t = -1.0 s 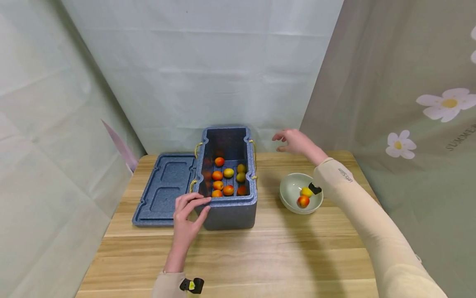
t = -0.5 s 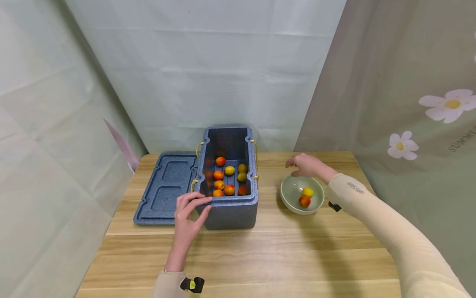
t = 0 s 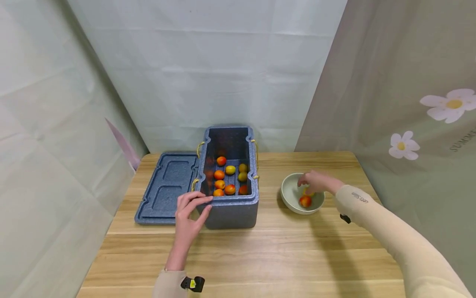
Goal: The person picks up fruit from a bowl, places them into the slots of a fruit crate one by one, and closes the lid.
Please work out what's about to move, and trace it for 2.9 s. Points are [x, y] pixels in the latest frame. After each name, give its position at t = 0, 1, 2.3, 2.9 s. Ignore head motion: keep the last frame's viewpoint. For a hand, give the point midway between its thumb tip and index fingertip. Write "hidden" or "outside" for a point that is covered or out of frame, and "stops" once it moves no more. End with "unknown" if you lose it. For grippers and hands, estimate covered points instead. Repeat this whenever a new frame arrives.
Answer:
yellow fruit: [307, 191] [300, 193] [295, 167] [278, 141]
right hand: [295, 190] [294, 197] [288, 169] [270, 144]

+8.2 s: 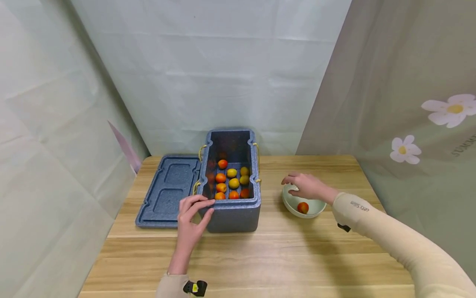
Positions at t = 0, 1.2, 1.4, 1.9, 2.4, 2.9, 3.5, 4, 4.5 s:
red-orange fruit: [303, 208] [305, 204] [304, 203] [300, 201] [298, 200] [299, 200] [296, 193] [288, 171] [273, 145]
right hand: [279, 190] [293, 206] [295, 205] [292, 204] [290, 203] [291, 202] [288, 197] [279, 174] [264, 149]

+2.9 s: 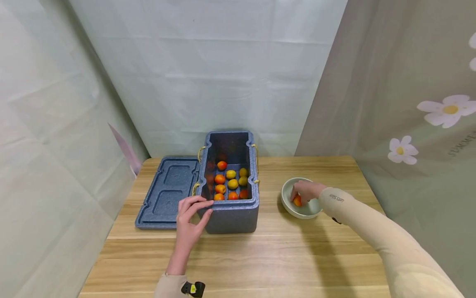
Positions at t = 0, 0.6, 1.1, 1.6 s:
red-orange fruit: [297, 200] [295, 194] [287, 172] [271, 146]
right hand: [290, 203] [286, 198] [277, 175] [262, 150]

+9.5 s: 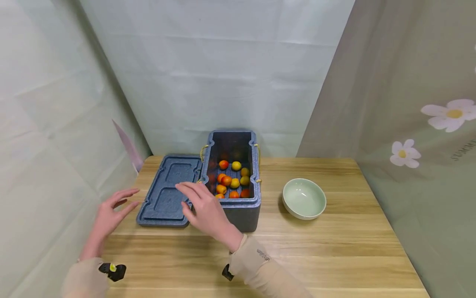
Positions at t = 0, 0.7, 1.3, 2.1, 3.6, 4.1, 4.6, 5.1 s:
blue foam crate lid: [173, 188] [173, 188] [173, 188] [174, 186] [160, 182] [150, 181] [148, 160] [171, 145]

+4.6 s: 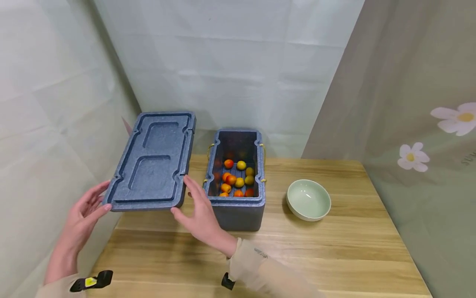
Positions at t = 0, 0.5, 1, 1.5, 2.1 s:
blue foam crate lid: [156, 156] [178, 143] [174, 144] [170, 145] [172, 148]
left hand: [100, 195] [122, 178] [124, 177] [125, 177] [129, 171]
right hand: [169, 193] [190, 183] [193, 183] [198, 183] [200, 172]

